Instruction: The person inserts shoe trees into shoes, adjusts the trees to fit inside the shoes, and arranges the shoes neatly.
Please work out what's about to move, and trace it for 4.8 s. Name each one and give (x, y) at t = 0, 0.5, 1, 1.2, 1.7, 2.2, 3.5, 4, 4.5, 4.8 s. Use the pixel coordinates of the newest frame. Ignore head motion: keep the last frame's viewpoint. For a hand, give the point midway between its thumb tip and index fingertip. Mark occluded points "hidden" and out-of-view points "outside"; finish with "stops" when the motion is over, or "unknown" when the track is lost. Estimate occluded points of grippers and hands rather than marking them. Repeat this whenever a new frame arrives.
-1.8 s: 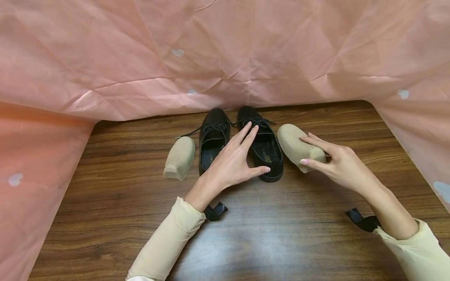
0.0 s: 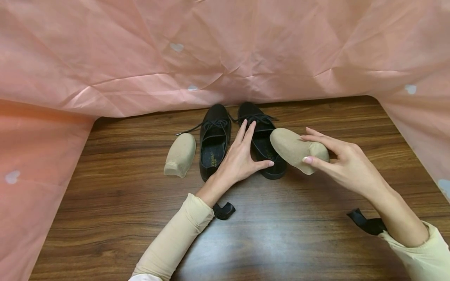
beige shoe tree: (297, 149) (295, 151) (291, 150) (290, 150) (285, 150) (281, 149) (277, 146) stops
right hand: (305, 149) (303, 149) (299, 148) (297, 147) (292, 148) (285, 149) (287, 143) stops

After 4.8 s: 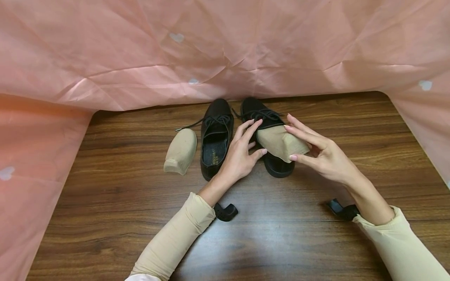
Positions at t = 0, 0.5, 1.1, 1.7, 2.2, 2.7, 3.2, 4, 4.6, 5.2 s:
beige shoe tree: (281, 143) (280, 142) (278, 142) (277, 142) (277, 142) (276, 141) (275, 140) stops
right hand: (293, 144) (290, 145) (285, 144) (283, 141) (284, 138) (282, 136) (282, 134) stops

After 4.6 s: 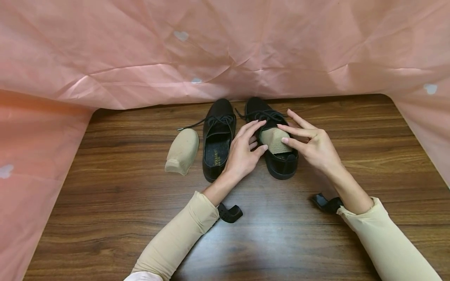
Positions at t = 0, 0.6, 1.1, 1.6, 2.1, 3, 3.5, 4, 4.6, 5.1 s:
right hand: (284, 134) (284, 132) (283, 130) (284, 129) (284, 126) (282, 124) (282, 123) (284, 124) (288, 130) (293, 142)

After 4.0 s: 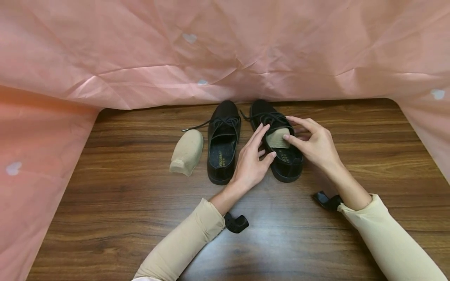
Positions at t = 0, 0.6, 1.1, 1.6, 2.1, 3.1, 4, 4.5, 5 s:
beige shoe tree: (278, 138) (279, 138) (279, 138) (280, 139) (280, 137) (295, 140) (306, 141) (311, 142) (316, 142)
black lace-up shoe: (276, 140) (277, 140) (277, 140) (277, 140) (278, 139) (291, 142) (302, 144) (307, 144) (312, 144)
left hand: (276, 138) (278, 144) (279, 147) (279, 147) (279, 146) (293, 148) (305, 150) (310, 152) (314, 151)
right hand: (289, 126) (294, 133) (298, 144) (299, 148) (298, 150) (314, 153) (324, 156) (330, 158) (334, 157)

